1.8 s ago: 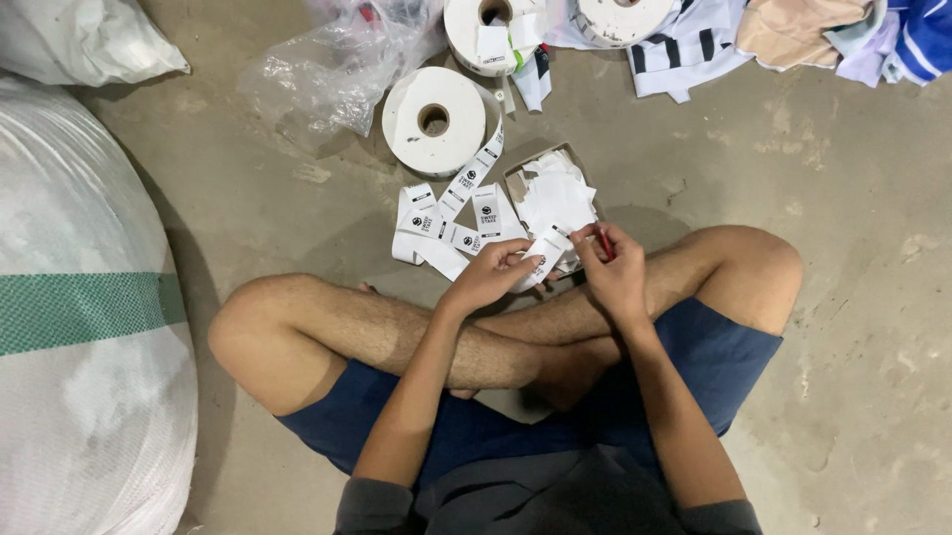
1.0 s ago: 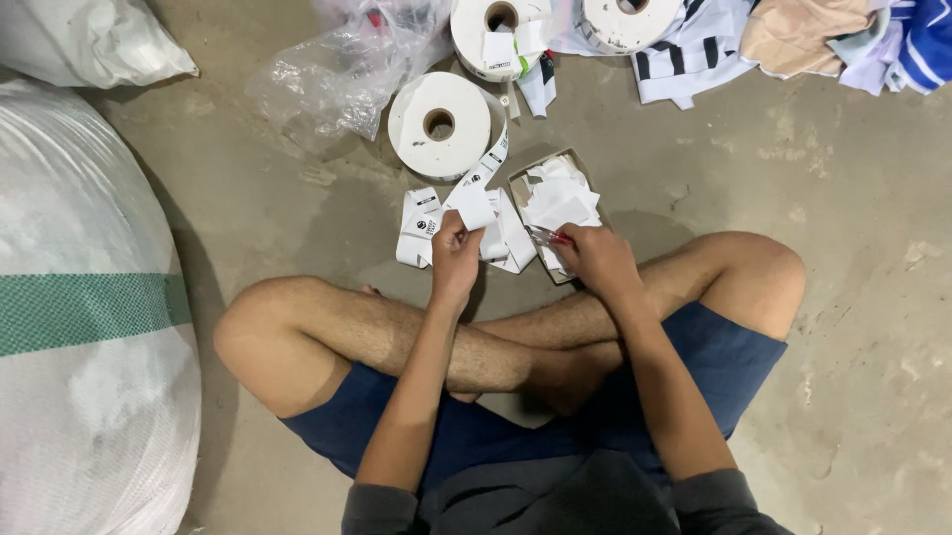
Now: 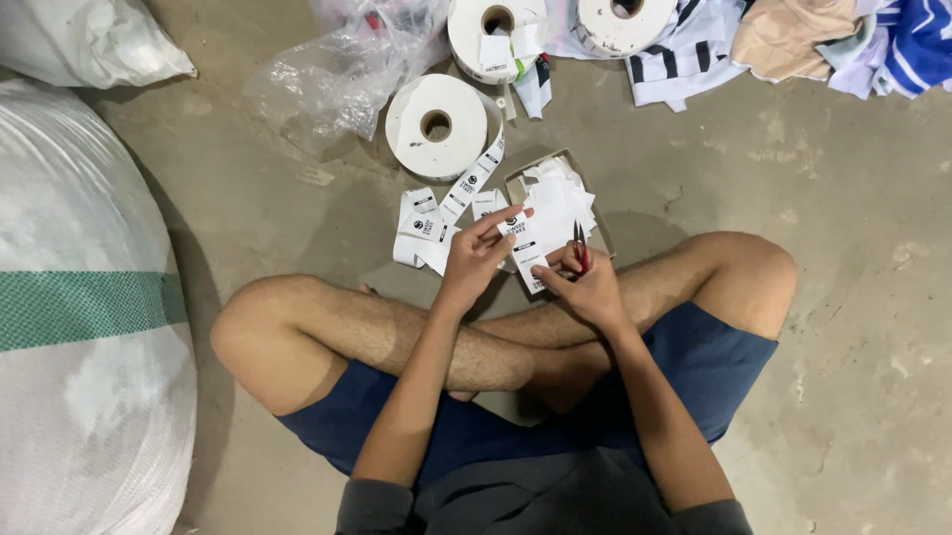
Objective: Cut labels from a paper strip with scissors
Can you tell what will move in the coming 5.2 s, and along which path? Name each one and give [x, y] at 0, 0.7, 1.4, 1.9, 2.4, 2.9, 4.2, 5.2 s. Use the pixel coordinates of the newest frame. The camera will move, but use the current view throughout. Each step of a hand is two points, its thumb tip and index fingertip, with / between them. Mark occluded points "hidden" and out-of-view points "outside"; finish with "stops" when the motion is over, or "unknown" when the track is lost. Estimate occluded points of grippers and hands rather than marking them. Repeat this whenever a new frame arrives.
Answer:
red-handled thread snips: [580, 248] [569, 255] [579, 253] [594, 238] [602, 240] stops
left hand: [512, 243]/[517, 208] [494, 222]/[495, 193] [482, 224]/[486, 201] [519, 241]/[528, 203] [538, 251]/[544, 234] [533, 245]/[545, 237] stops
right hand: [541, 271]/[585, 276] [530, 282]/[572, 281] [547, 266]/[577, 272] [544, 252]/[589, 266] [548, 250]/[592, 269] stops

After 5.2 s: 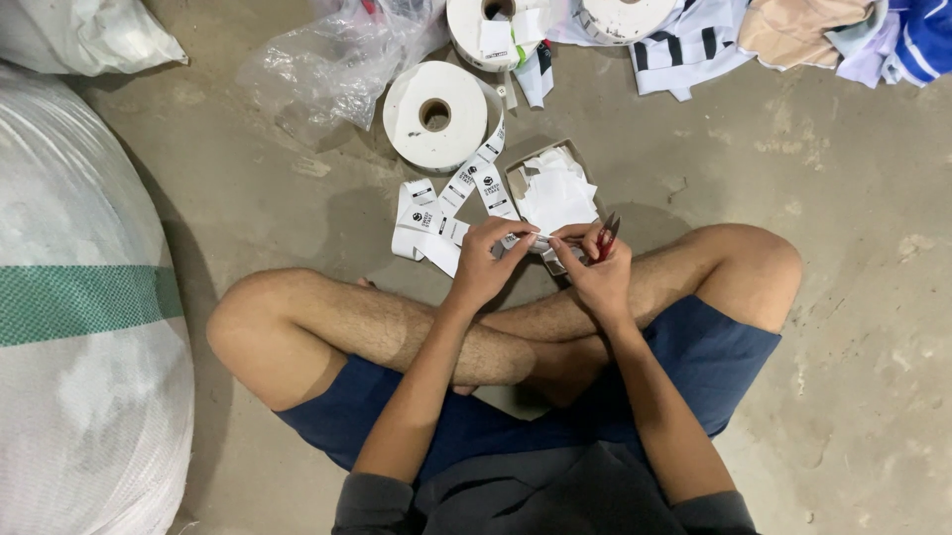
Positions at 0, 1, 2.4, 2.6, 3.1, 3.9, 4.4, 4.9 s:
red-handled thread snips: [607, 238] [608, 238] [619, 232] [618, 231] [545, 257] [547, 257] [550, 257] [554, 255]
left hand: [534, 236]/[540, 230] [536, 240]/[541, 237] [536, 238]/[541, 235] [539, 241]/[540, 237] [503, 214]/[511, 215] [509, 215]/[516, 218] [523, 225]/[527, 223] [533, 231]/[536, 229]
right hand: [550, 240]/[594, 263] [546, 243]/[595, 265] [559, 237]/[600, 258] [561, 235]/[601, 256] [557, 246]/[542, 284] [559, 246]/[550, 281] [561, 244]/[552, 280] [564, 244]/[559, 276]

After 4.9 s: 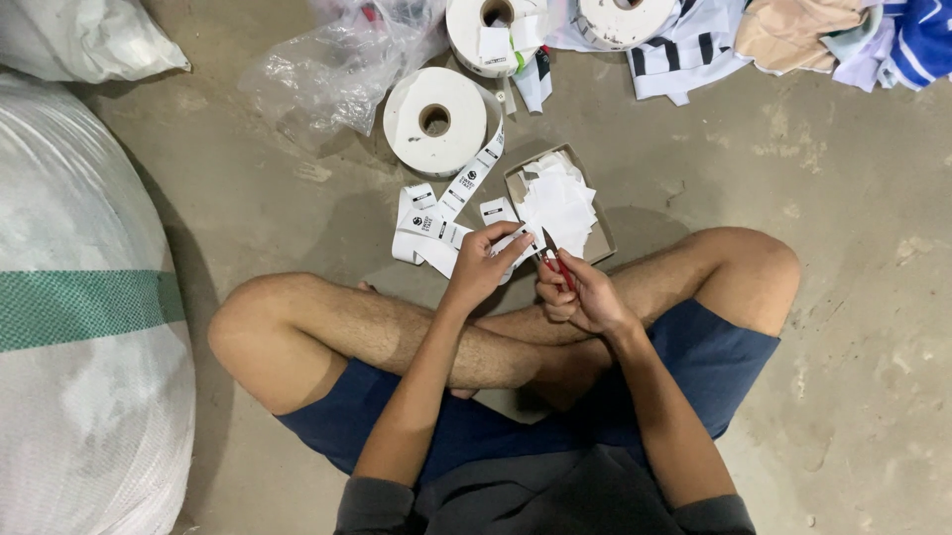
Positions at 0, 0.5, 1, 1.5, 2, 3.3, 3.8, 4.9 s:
red-handled thread snips: [553, 259] [553, 261] [552, 260] [560, 261] [557, 262] [596, 235] [641, 233] [607, 226]
left hand: [531, 235]/[535, 232] [529, 235]/[531, 230] [531, 239]/[530, 233] [536, 250]/[537, 243] [536, 250]/[537, 243] [525, 233]/[523, 233] [549, 272]/[550, 268] [477, 215]/[486, 193]
right hand: [563, 247]/[558, 280] [565, 252]/[563, 282] [564, 254]/[563, 283] [564, 252]/[560, 282] [563, 254]/[561, 283] [558, 243]/[582, 250] [586, 224]/[619, 244] [572, 254]/[612, 253]

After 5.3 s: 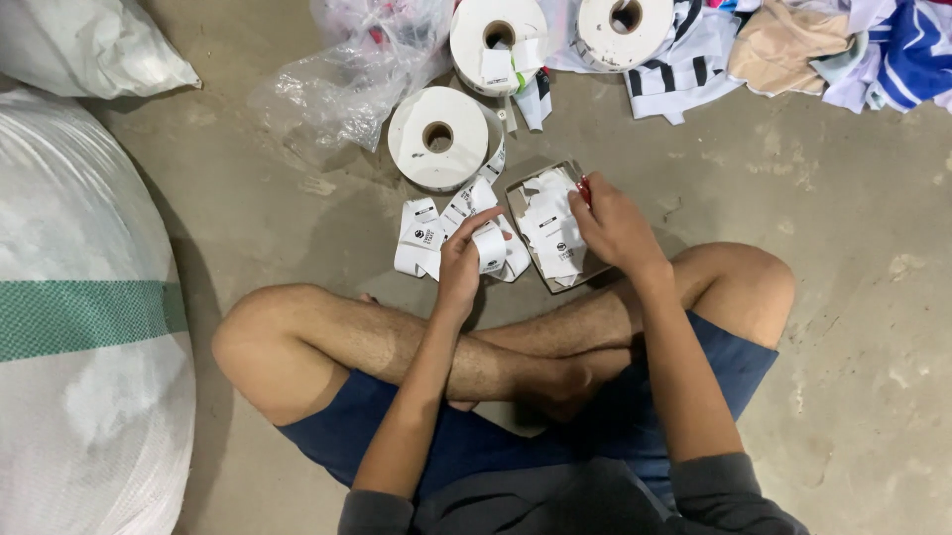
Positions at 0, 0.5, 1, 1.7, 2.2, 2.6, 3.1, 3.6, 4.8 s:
red-handled thread snips: [582, 189] [577, 224] [575, 247] [558, 259] [545, 270] [572, 242] [593, 234] [595, 243] [601, 240]
white printed label strip: [488, 238] [500, 231] [505, 227] [503, 225] [499, 226] [503, 226] [505, 220] [508, 225] [511, 226]
left hand: [488, 238]/[502, 212] [492, 239]/[506, 206] [527, 247]/[493, 191] [504, 228]/[498, 210] [492, 224]/[482, 203] [499, 230]/[491, 206] [537, 261]/[543, 233] [538, 252]/[538, 243] [538, 251]/[539, 244]
right hand: [569, 198]/[584, 205] [587, 236]/[567, 240] [549, 257]/[548, 251] [535, 279]/[540, 280] [523, 295]/[524, 293] [547, 255]/[563, 267] [546, 252]/[580, 258] [543, 253]/[584, 262] [549, 246]/[586, 262]

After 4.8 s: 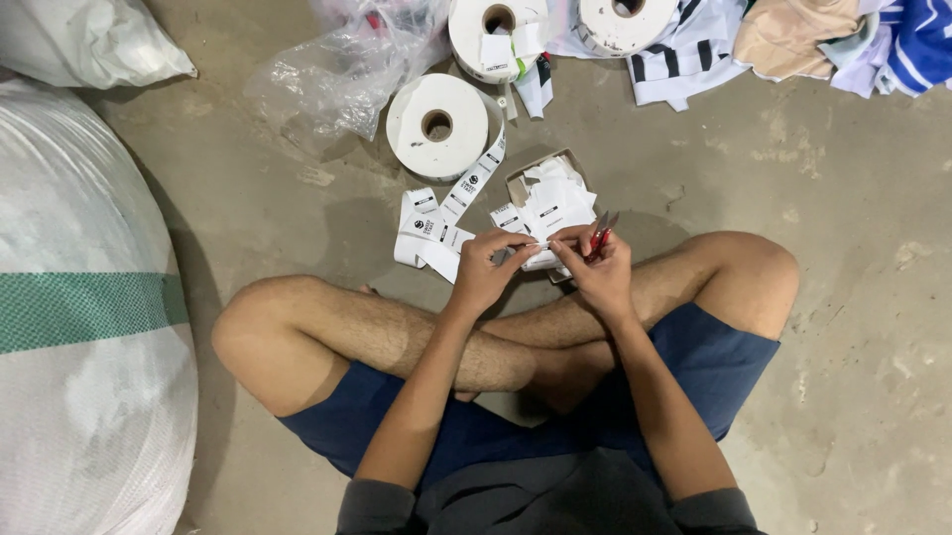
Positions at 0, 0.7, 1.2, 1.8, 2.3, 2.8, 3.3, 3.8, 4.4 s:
red-handled thread snips: [601, 235] [600, 236] [595, 193] [602, 198] [604, 210] [595, 216] stops
left hand: [536, 247]/[538, 239] [538, 251]/[539, 243] [528, 208]/[528, 206] [534, 216]/[529, 206] [533, 217]/[531, 206] [532, 223]/[534, 215] stops
right hand: [547, 241]/[585, 257] [549, 242]/[584, 258] [552, 203]/[579, 217] [554, 206]/[583, 224] [553, 207]/[588, 229] [550, 219]/[584, 237] [546, 221]/[583, 238] [545, 222]/[580, 240] [540, 227]/[579, 243]

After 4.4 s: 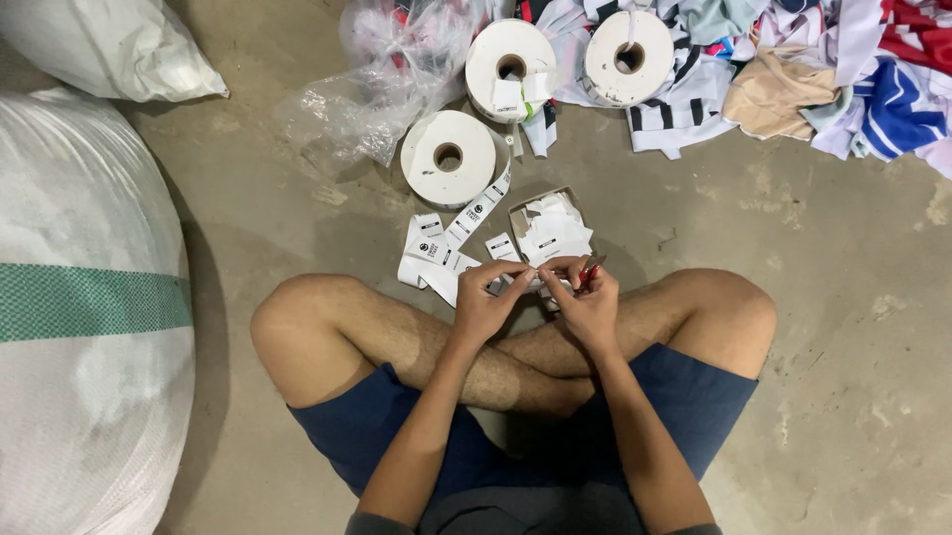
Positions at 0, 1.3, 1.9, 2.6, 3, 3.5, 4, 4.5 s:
red-handled thread snips: [589, 272] [615, 257] [605, 258] stops
white printed label strip: [501, 251] [510, 267] [511, 271] [498, 262] stops
left hand: [531, 272]/[536, 266] [550, 285]/[551, 285] [548, 280]/[549, 299] [532, 268]/[537, 262] [534, 268]/[537, 259] [533, 264]/[535, 261] [531, 267]/[535, 265] [538, 275]/[534, 264]
right hand: [539, 272]/[575, 290] [563, 254]/[597, 272] [549, 264]/[585, 279] stops

